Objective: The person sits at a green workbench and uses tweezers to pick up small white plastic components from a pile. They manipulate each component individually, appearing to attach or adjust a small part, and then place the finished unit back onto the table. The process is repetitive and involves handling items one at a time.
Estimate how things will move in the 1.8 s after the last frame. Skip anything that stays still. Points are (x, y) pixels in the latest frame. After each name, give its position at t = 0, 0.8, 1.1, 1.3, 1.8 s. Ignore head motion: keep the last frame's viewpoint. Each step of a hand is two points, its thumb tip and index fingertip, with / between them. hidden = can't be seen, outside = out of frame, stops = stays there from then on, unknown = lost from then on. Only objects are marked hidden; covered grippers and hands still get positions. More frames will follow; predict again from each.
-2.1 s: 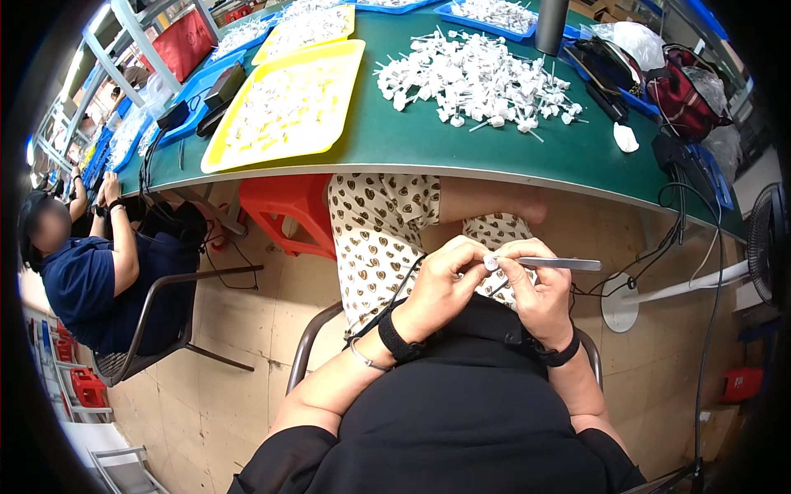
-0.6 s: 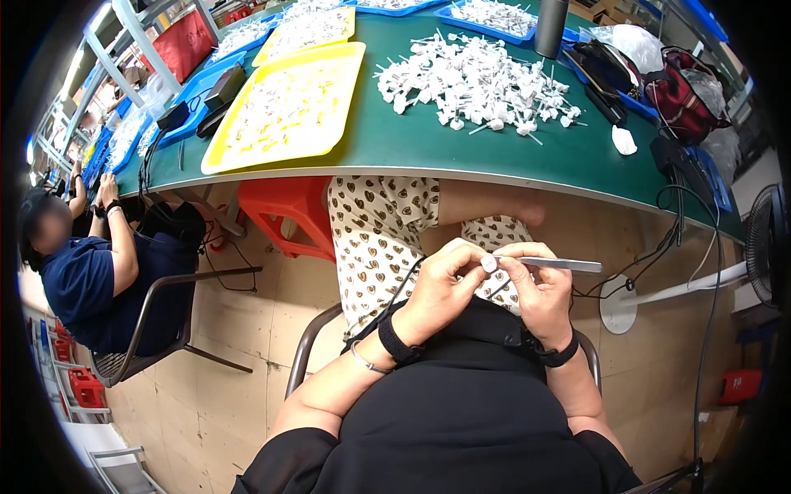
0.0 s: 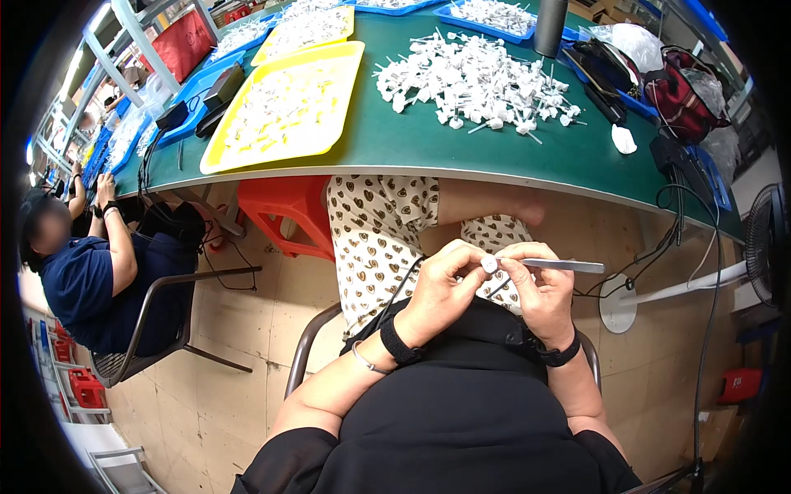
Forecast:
metal tweezers: (554, 264) (558, 253) (556, 250) (559, 247) (559, 243)
small white plastic component with stem: (489, 263) (482, 261) (482, 262) (445, 219) hidden
left hand: (489, 267)/(488, 262) (481, 262)/(486, 250) (478, 261)/(486, 249) (438, 212)/(441, 200) (345, 100)/(339, 80)
right hand: (505, 261)/(503, 258) (519, 256)/(518, 240) (518, 252)/(516, 239) (523, 247)/(522, 236) (522, 242)/(522, 233)

